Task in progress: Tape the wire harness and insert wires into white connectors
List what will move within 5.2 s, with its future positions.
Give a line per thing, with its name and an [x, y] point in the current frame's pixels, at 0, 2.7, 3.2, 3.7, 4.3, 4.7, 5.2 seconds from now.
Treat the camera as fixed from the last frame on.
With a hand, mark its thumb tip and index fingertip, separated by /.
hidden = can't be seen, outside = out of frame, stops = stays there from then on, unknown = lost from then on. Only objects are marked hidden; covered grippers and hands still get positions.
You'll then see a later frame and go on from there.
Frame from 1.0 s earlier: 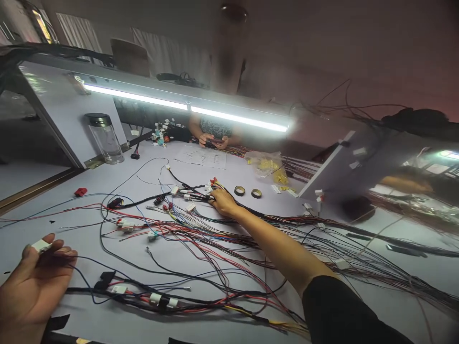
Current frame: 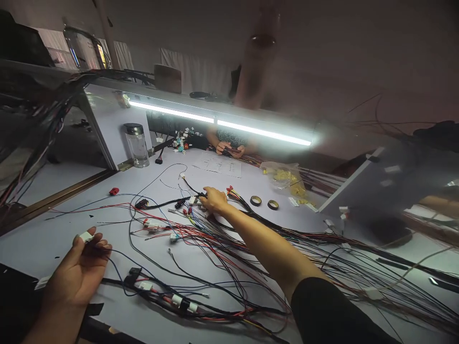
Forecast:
black taped wire harness with red and white plugs: [240, 205] [247, 214] [249, 218] [251, 220] [246, 216] [242, 209] [246, 211]
right hand: [200, 198]/[202, 192] [230, 207]/[227, 210] [229, 213]/[224, 213] [238, 218]/[234, 210] [214, 216]/[212, 215] [214, 205]/[213, 206] [218, 196]/[218, 205]

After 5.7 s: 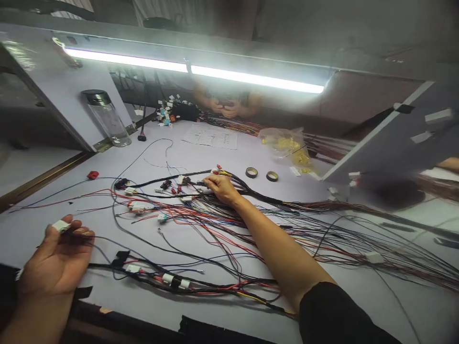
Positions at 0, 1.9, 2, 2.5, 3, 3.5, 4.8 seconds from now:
white connector with blue and black wires: [61, 226] [67, 189] [79, 185] [98, 190] [104, 194] hidden [101, 212]
left hand: [66, 224]/[70, 220] [72, 182]/[76, 188] [81, 182]/[83, 187] [98, 188]/[101, 186] [110, 197]/[104, 195] [155, 186]/[151, 176] [194, 186]/[196, 187]
right hand: [205, 182]/[205, 188] [203, 183]/[203, 185] [205, 186]/[203, 184] [222, 191]/[219, 187] [208, 191]/[210, 191] [208, 185]/[211, 191] [208, 190]/[205, 190]

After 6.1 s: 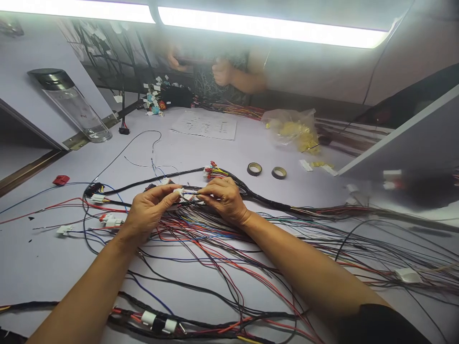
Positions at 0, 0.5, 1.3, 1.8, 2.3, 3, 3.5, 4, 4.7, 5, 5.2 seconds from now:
white connector with blue and black wires: [63, 230] [63, 230] [36, 245] [7, 251] outside [153, 252] [79, 268] outside [103, 263] [153, 257] [156, 256]
left hand: [180, 195]/[180, 188] [124, 183]/[123, 165] [52, 254]/[52, 233] unknown
right hand: [198, 196]/[197, 195] [199, 194]/[198, 193] [256, 291]/[251, 284] [247, 315]/[246, 294] [232, 301]/[230, 290] [282, 249]/[278, 238] [300, 284]/[290, 270] outside/[195, 308] [224, 309]/[221, 294] [246, 290]/[240, 276] [270, 282]/[264, 269]

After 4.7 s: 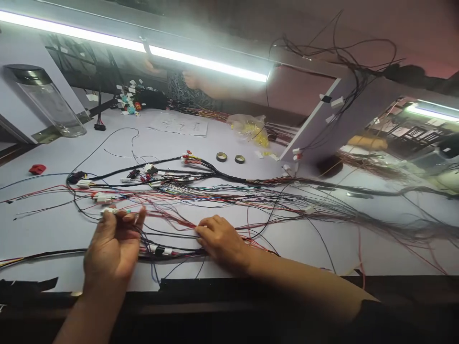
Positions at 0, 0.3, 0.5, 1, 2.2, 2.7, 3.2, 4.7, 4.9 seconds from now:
white connector with blue and black wires: [109, 211] [147, 208] [150, 206] [149, 207] [153, 204] [152, 204] [160, 195] [160, 128] [172, 115]
thin pale wires: hidden hidden hidden hidden [218, 198] [219, 177] [240, 149] [237, 161] [239, 163]
left hand: [111, 212]/[112, 216] [152, 206]/[153, 212] [156, 205]/[152, 210] [158, 205]/[152, 212] [159, 202]/[155, 210] [157, 202]/[158, 205] [164, 196]/[165, 197] [169, 130]/[165, 132] [173, 114]/[173, 112]
right hand: [200, 239]/[197, 232] [214, 224]/[210, 220] [230, 220]/[227, 216] [239, 219]/[236, 216] [228, 205]/[227, 205] [238, 181]/[234, 183] [249, 149]/[251, 155] [300, 185]/[295, 190] [290, 194]/[285, 195]

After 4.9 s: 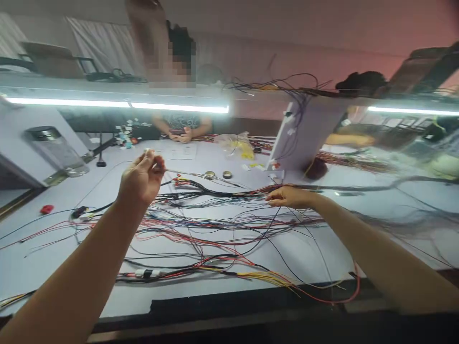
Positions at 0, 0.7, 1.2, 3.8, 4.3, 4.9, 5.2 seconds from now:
white connector with blue and black wires: [149, 153] [92, 113] [39, 91] [58, 224] [18, 249] [22, 272] [36, 266]
thin pale wires: [214, 182] [143, 176] [101, 170] [113, 244] [94, 251] stops
left hand: [151, 151]/[149, 151] [89, 111]/[93, 113] [43, 94]/[54, 105] [65, 226]/[63, 228] [28, 250]/[25, 251] [40, 266]/[37, 270] [52, 262]/[47, 265]
right hand: [268, 202]/[266, 204] [150, 193]/[152, 192] [104, 142]/[103, 167] [247, 256]/[245, 242] [250, 246]/[243, 238] [167, 270]/[160, 260] [186, 266]/[178, 255]

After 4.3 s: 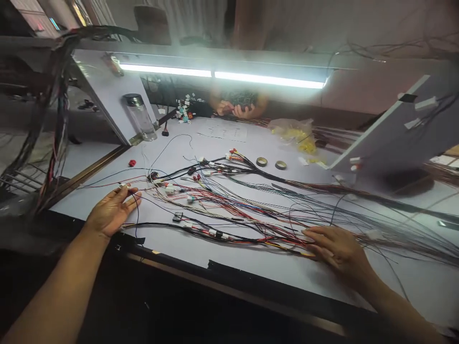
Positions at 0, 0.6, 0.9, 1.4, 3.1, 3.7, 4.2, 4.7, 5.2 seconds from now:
white connector with blue and black wires: [125, 185] [129, 203] [136, 201] [144, 204] [153, 204] stops
left hand: [129, 188]/[128, 188] [139, 202]/[137, 204] [146, 202]/[141, 203] [151, 205]/[150, 204] [158, 206]/[157, 205] [157, 206]/[157, 205] [151, 207]/[154, 203] stops
right hand: [308, 244]/[300, 234] [222, 237]/[216, 226] [239, 239]/[231, 228] [230, 228]/[225, 222] unknown

